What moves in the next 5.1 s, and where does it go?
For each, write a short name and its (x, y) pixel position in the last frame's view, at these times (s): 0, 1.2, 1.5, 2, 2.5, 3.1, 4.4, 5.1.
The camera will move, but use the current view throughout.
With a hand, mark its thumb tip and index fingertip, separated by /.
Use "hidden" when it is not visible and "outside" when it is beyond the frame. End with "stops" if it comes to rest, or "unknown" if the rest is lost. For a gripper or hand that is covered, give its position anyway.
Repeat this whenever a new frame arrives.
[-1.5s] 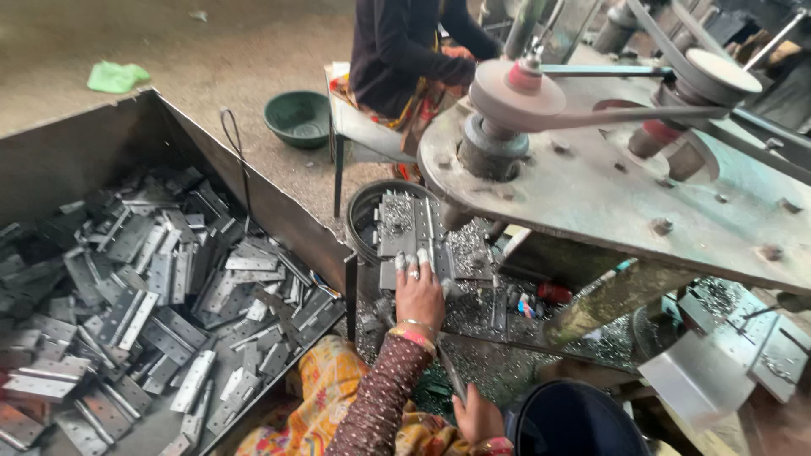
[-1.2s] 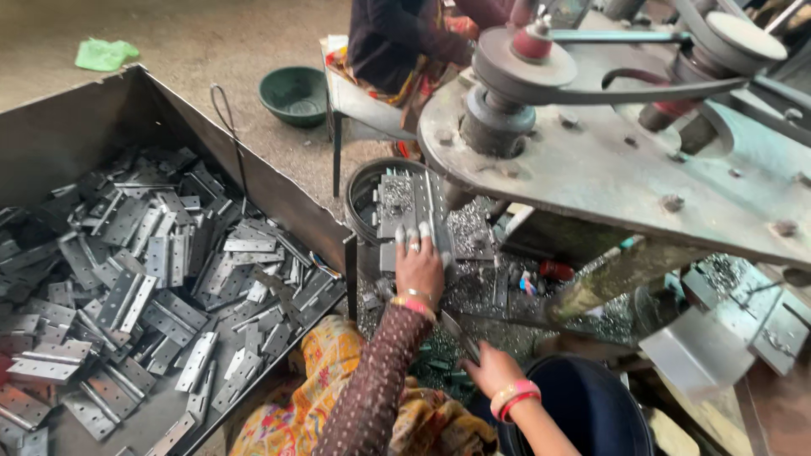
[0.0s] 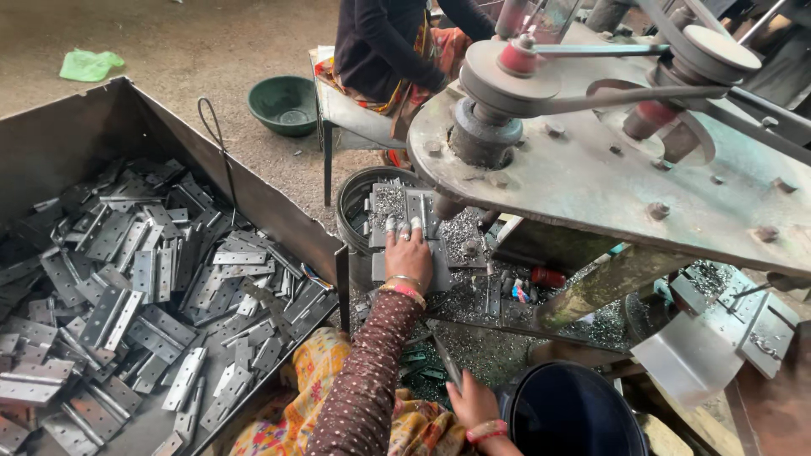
metal lever handle: (447, 361) (455, 335) (456, 337) (454, 357) (453, 351) (455, 346) (474, 340) (459, 348)
steel hinge with holes: (422, 215) (425, 253) (430, 256) (428, 249) (427, 235) (422, 218) stops
steel hinge with holes: (162, 333) (162, 333) (162, 333) (162, 333) (162, 333) (162, 333) (200, 305) (432, 269)
left hand: (423, 248)/(423, 245) (425, 278)/(409, 260) (438, 279)/(427, 265) (428, 272)/(425, 261) (426, 261)/(423, 250) (425, 261)/(422, 253) (211, 314)/(212, 302) (441, 300)/(426, 281)
right hand: (450, 377)/(463, 372) (470, 346)/(484, 328) (469, 348)/(481, 333) (453, 383)/(466, 371) (451, 376)/(464, 372) (458, 374)/(477, 366) (476, 367)/(488, 349) (455, 370)/(474, 356)

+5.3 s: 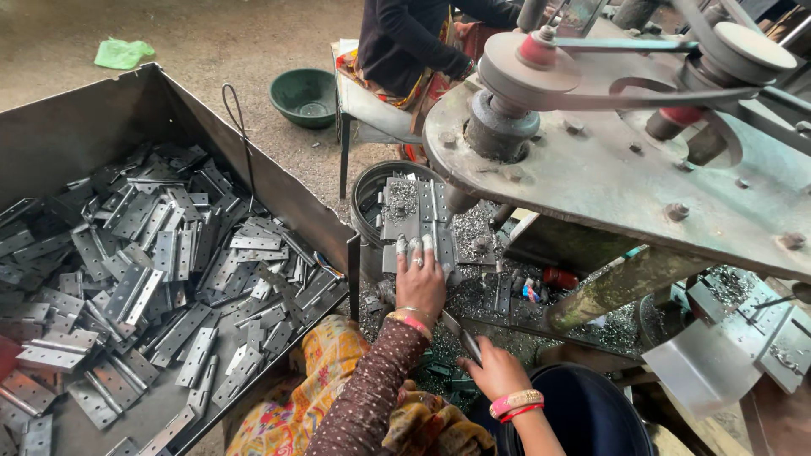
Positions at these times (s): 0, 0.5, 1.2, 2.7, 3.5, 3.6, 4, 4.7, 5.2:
metal lever handle: (463, 337) (464, 335) (464, 339) (464, 327) (465, 329) (464, 326) (465, 334) (463, 353) (461, 357)
steel hinge with holes: (437, 246) (438, 242) (439, 229) (440, 240) (438, 246) (438, 244) (440, 239) (443, 229) (438, 221)
left hand: (440, 272)/(433, 261) (439, 269)/(435, 262) (443, 256)/(437, 248) (443, 278)/(435, 270) (438, 260)/(429, 244) (440, 271)/(428, 253) (443, 262)/(437, 244) (445, 253)/(440, 243) (441, 247)/(437, 241)
right hand: (461, 362)/(480, 349) (466, 361)/(486, 355) (467, 367)/(485, 356) (480, 337)/(493, 325) (482, 342)/(495, 328) (481, 343)/(494, 327) (475, 349)/(488, 338) (462, 372)/(476, 367) (460, 378)/(473, 378)

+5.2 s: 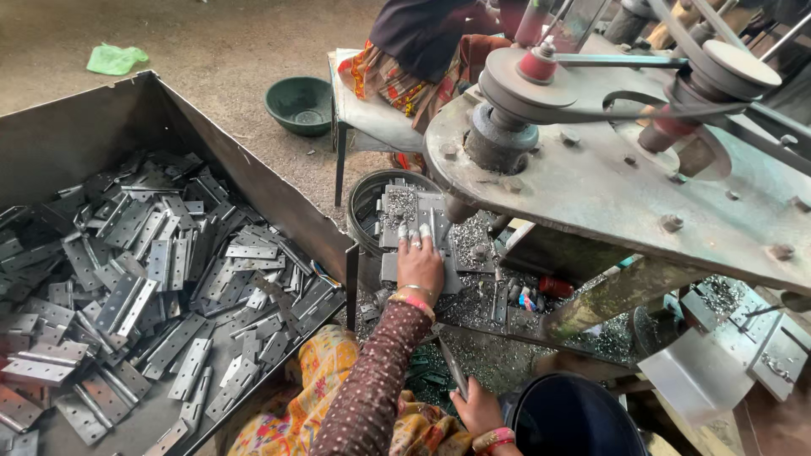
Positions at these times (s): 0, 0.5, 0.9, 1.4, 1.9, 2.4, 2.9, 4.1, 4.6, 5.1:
metal lever handle: (452, 366) (456, 362) (489, 340) (491, 352) (467, 331) (466, 332) (467, 335) (461, 353) stops
steel hinge with holes: (432, 229) (435, 213) (438, 220) (438, 220) (438, 220) (438, 220) (438, 206) (438, 200) (438, 189) hidden
steel hinge with holes: (128, 305) (128, 305) (128, 305) (79, 334) (297, 266) (434, 259) (440, 252) (440, 244) (441, 229) (436, 217)
left hand: (435, 255)/(431, 249) (439, 248)/(434, 244) (362, 282)/(355, 264) (149, 324)/(139, 315) (304, 297)/(310, 283) (412, 280)/(408, 262) (443, 276)/(433, 265) (438, 274)/(433, 263) (440, 259)/(436, 248) (434, 254)/(429, 244)
right hand: (451, 387)/(465, 388) (454, 386)/(470, 380) (489, 363)/(506, 344) (499, 331)/(507, 317) (478, 346)/(485, 334) (474, 346)/(482, 336) (473, 346)/(481, 335) (459, 377)/(474, 367) (459, 378)/(474, 373) (458, 378)/(472, 376)

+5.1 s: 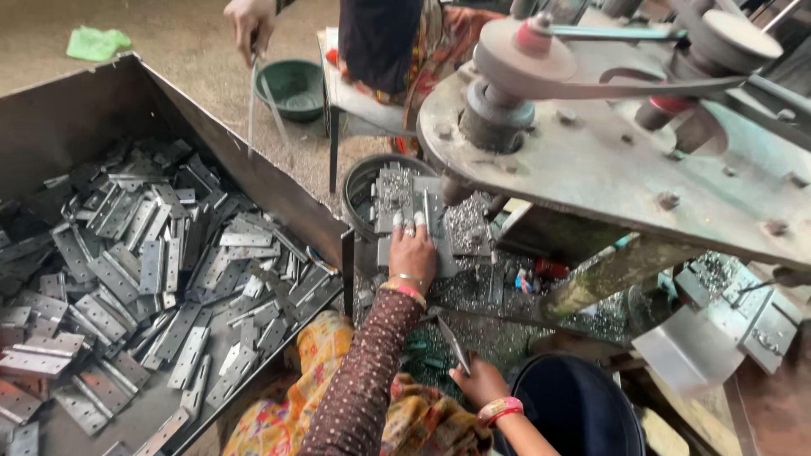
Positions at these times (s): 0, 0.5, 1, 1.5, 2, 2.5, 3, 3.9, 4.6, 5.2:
metal lever handle: (452, 345) (450, 336) (449, 351) (448, 354) (458, 329) (454, 329) (457, 331) (450, 355) (458, 337) (470, 338)
steel hinge with holes: (427, 212) (426, 205) (429, 218) (430, 210) (446, 281) (435, 246) (434, 246) (432, 231) (430, 207) (434, 212)
left hand: (427, 248)/(422, 238) (425, 242)/(422, 236) (427, 250)/(422, 239) (426, 241)/(425, 238) (436, 305)/(437, 285) (433, 266)/(426, 249) (436, 275)/(431, 259) (433, 258)/(428, 249) (431, 248)/(426, 245) (402, 290)/(400, 276)
right hand: (452, 371)/(466, 369) (450, 364)/(464, 358) (446, 372)/(459, 370) (447, 377)/(461, 370) (468, 340)/(483, 323) (470, 342)/(483, 326) (470, 345)/(480, 334) (447, 380)/(462, 374) (455, 369)/(478, 352) (480, 355)/(492, 340)

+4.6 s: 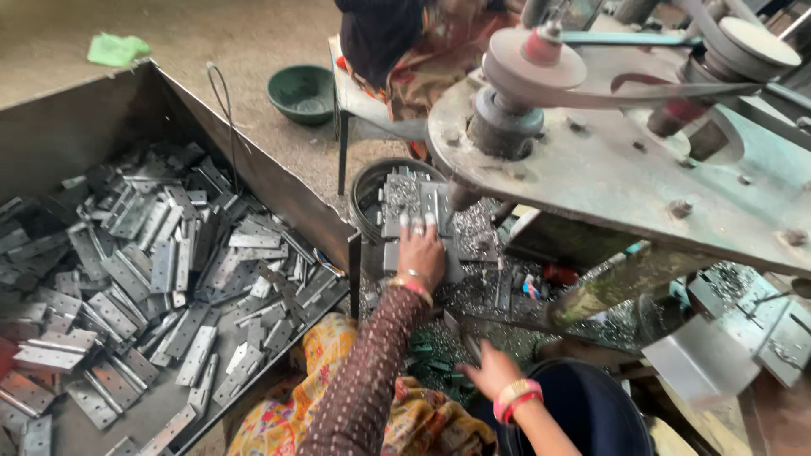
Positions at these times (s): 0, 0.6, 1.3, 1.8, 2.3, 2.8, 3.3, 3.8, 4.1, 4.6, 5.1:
metal lever handle: (465, 341) (477, 341) (481, 340) (469, 333) (480, 348) (463, 355) (464, 361) (464, 357) (467, 350) (465, 345) (461, 352)
steel hinge with holes: (436, 210) (439, 215) (439, 215) (439, 215) (443, 221) (441, 201) (439, 205) (440, 188) hidden hidden hidden
steel hinge with holes: hidden hidden (177, 304) (391, 248) (446, 269) (444, 245) (442, 250) (444, 230) (440, 225) (439, 224) (433, 239)
left hand: (437, 251)/(433, 248) (408, 293)/(405, 280) (200, 290)/(189, 292) (395, 280)/(390, 270) (462, 289)/(447, 268) (447, 275)/(440, 259) (444, 274)/(439, 257) (449, 264)/(443, 255) (442, 255)/(439, 251) (440, 258)/(437, 253) (434, 266)/(429, 260)
right hand: (462, 373)/(485, 356) (487, 359)/(499, 344) (499, 347)/(507, 336) (484, 346)/(492, 335) (481, 349)/(490, 336) (455, 368)/(469, 359) (452, 369)/(467, 359) (452, 365)/(471, 356) (465, 381)/(483, 373) stops

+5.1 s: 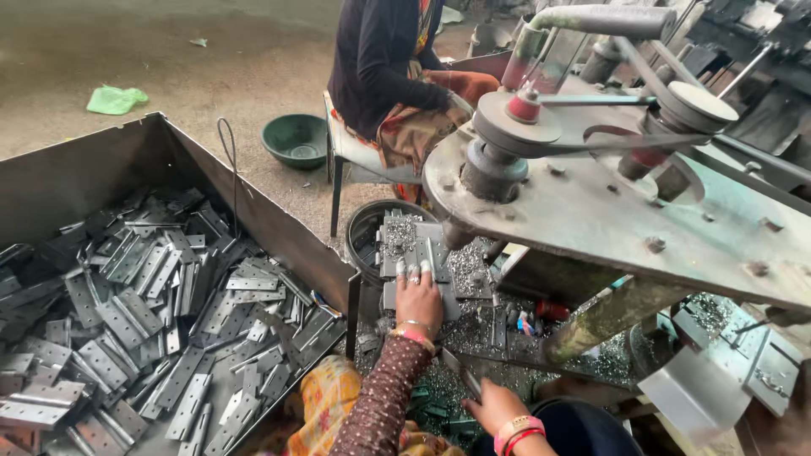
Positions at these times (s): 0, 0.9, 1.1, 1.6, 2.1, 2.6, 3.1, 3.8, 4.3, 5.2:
metal lever handle: (463, 372) (460, 371) (467, 360) (464, 353) (466, 359) (469, 361) (457, 375) (460, 365) (461, 361) (466, 342)
steel hinge with holes: (432, 260) (437, 240) (435, 232) (439, 256) (443, 272) (444, 288) (438, 263) (434, 252) (433, 234) (439, 226)
left hand: (434, 287)/(429, 280) (438, 273)/(434, 263) (437, 263)/(433, 259) (439, 293)/(434, 287) (453, 288)/(447, 287) (446, 312)/(435, 287) (437, 296)/(431, 283) (437, 279)/(433, 269) (435, 262)/(431, 254) (433, 322)/(432, 308)
right hand: (465, 397)/(482, 389) (459, 399)/(473, 389) (471, 391)/(487, 387) (482, 365)/(493, 355) (483, 359)/(495, 348) (482, 361)/(493, 349) (453, 410)/(472, 383) (464, 395)/(481, 385) (464, 391)/(481, 388) (475, 372)/(483, 337)

